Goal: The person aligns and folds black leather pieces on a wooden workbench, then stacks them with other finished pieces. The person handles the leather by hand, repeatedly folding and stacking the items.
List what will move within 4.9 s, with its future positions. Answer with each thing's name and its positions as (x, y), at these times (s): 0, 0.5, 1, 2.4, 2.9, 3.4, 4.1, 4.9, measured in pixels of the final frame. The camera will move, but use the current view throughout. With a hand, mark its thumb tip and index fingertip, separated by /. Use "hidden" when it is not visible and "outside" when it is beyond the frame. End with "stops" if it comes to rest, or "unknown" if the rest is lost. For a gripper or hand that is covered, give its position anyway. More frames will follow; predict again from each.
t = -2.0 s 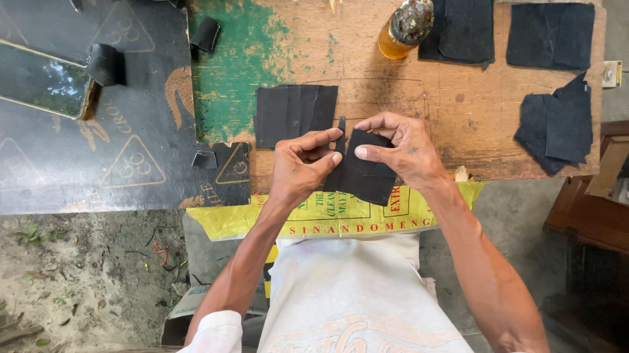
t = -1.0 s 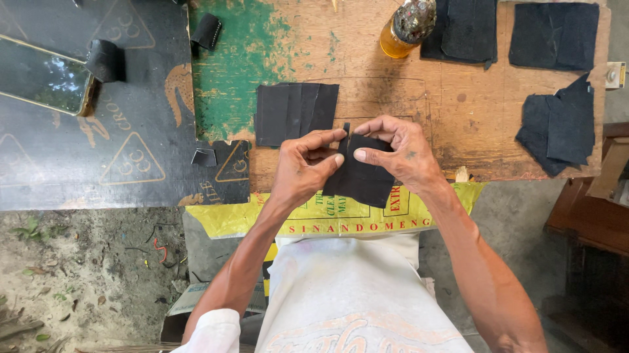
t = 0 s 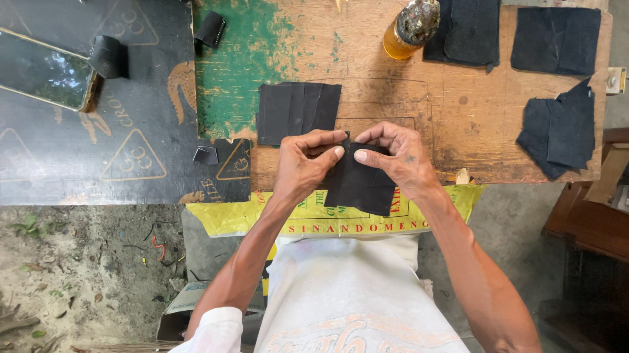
black leather piece with thin edge strip: (362, 180) (359, 183) (360, 181) (362, 178) (372, 162) (348, 115) (388, 139) (386, 141)
left hand: (342, 152)/(344, 134) (341, 152)/(341, 137) (339, 147)/(331, 124) (339, 147)/(329, 125) (355, 135)/(340, 112) (319, 148)/(324, 109) (353, 162)/(358, 131) (285, 137)/(245, 102)
right hand: (358, 158)/(360, 142) (356, 157)/(358, 143) (356, 157)/(358, 144) (358, 154)/(363, 131) (369, 134)/(376, 108) (355, 133)/(349, 109) (397, 126)/(403, 117) (366, 153)/(368, 129)

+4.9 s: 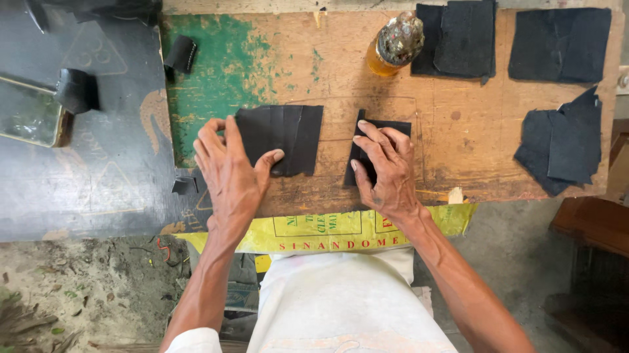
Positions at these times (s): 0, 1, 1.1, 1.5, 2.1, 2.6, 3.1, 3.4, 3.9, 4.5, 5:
layered black leather pocket panel: (279, 140) (310, 150) stops
left hand: (274, 150)/(230, 118) (309, 167)/(293, 130) (309, 167)/(294, 129) (305, 165)/(291, 126) (302, 170)/(288, 131) (301, 172)/(286, 133) (303, 172)/(289, 133) (303, 171)/(289, 131) (303, 172)/(289, 133) (303, 172)/(291, 132) (298, 172)/(271, 119)
right hand: (359, 164)/(360, 140) (360, 174)/(357, 147) (364, 169)/(355, 147) (373, 162)/(355, 148) (351, 189)/(346, 162) (350, 189)/(345, 163) (349, 186)/(346, 162) (358, 179)/(347, 163) (347, 184)/(348, 164) (345, 182)/(349, 165) (373, 172)/(377, 152)

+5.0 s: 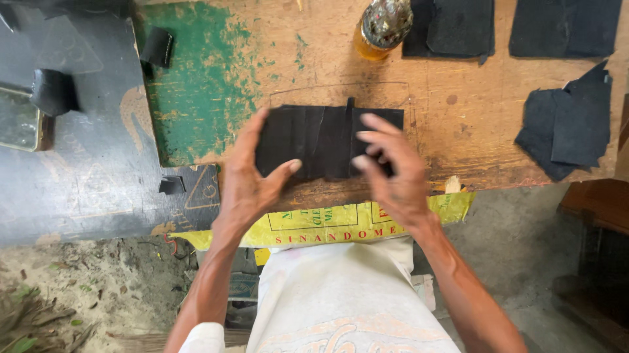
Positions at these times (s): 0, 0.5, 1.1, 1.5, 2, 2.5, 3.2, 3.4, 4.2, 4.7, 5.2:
black leather piece with thin edge strip: (374, 140) (374, 140) (374, 140) (374, 140) (374, 140) (375, 139) (376, 160) (374, 173) (371, 214) stops
layered black leather pocket panel: (302, 142) (304, 139) (304, 139) (304, 139) (304, 139) (308, 139) (311, 158) (302, 179) (296, 210) stops
left hand: (292, 164)/(261, 110) (259, 185)/(256, 162) (305, 208)/(317, 189) (325, 204)/(332, 190) (282, 148)/(268, 122) (327, 127)/(324, 97) (341, 137)/(343, 121) (335, 165)/(335, 140) (329, 200)/(343, 176) stops
right hand: (369, 161)/(373, 141) (423, 166)/(426, 151) (425, 161)/(425, 147) (419, 163)/(422, 150) (348, 188)/(342, 164) (352, 195)/(341, 165) (367, 140)/(373, 119) (369, 152)/(373, 137) (356, 176)/(361, 166) stops

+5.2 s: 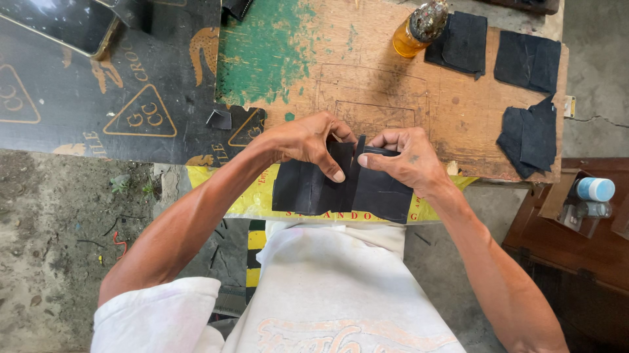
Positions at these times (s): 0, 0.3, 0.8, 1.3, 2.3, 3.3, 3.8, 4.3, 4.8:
black leather piece with thin edge strip: (382, 187) (382, 188) (381, 189) (383, 189) (378, 190) (376, 195) (379, 195) (407, 126) (413, 123)
layered black leather pocket panel: (314, 181) (313, 181) (316, 183) (320, 183) (314, 185) (313, 187) (319, 187) (348, 159) (353, 159)
left hand: (339, 182)/(353, 160) (338, 183)/(350, 164) (346, 180)/(357, 155) (343, 171)/(362, 138) (344, 159)/(354, 134) (342, 160)/(350, 138) (351, 167)/(361, 141) (365, 114)/(354, 88) (361, 134)/(359, 94)
right hand: (363, 161)/(366, 155) (363, 162)/(365, 155) (364, 164)/(365, 157) (365, 166)/(366, 159) (360, 167)/(361, 160) (356, 170)/(356, 166) (361, 170)/(361, 166) (419, 149)/(396, 117) (378, 137)/(395, 116)

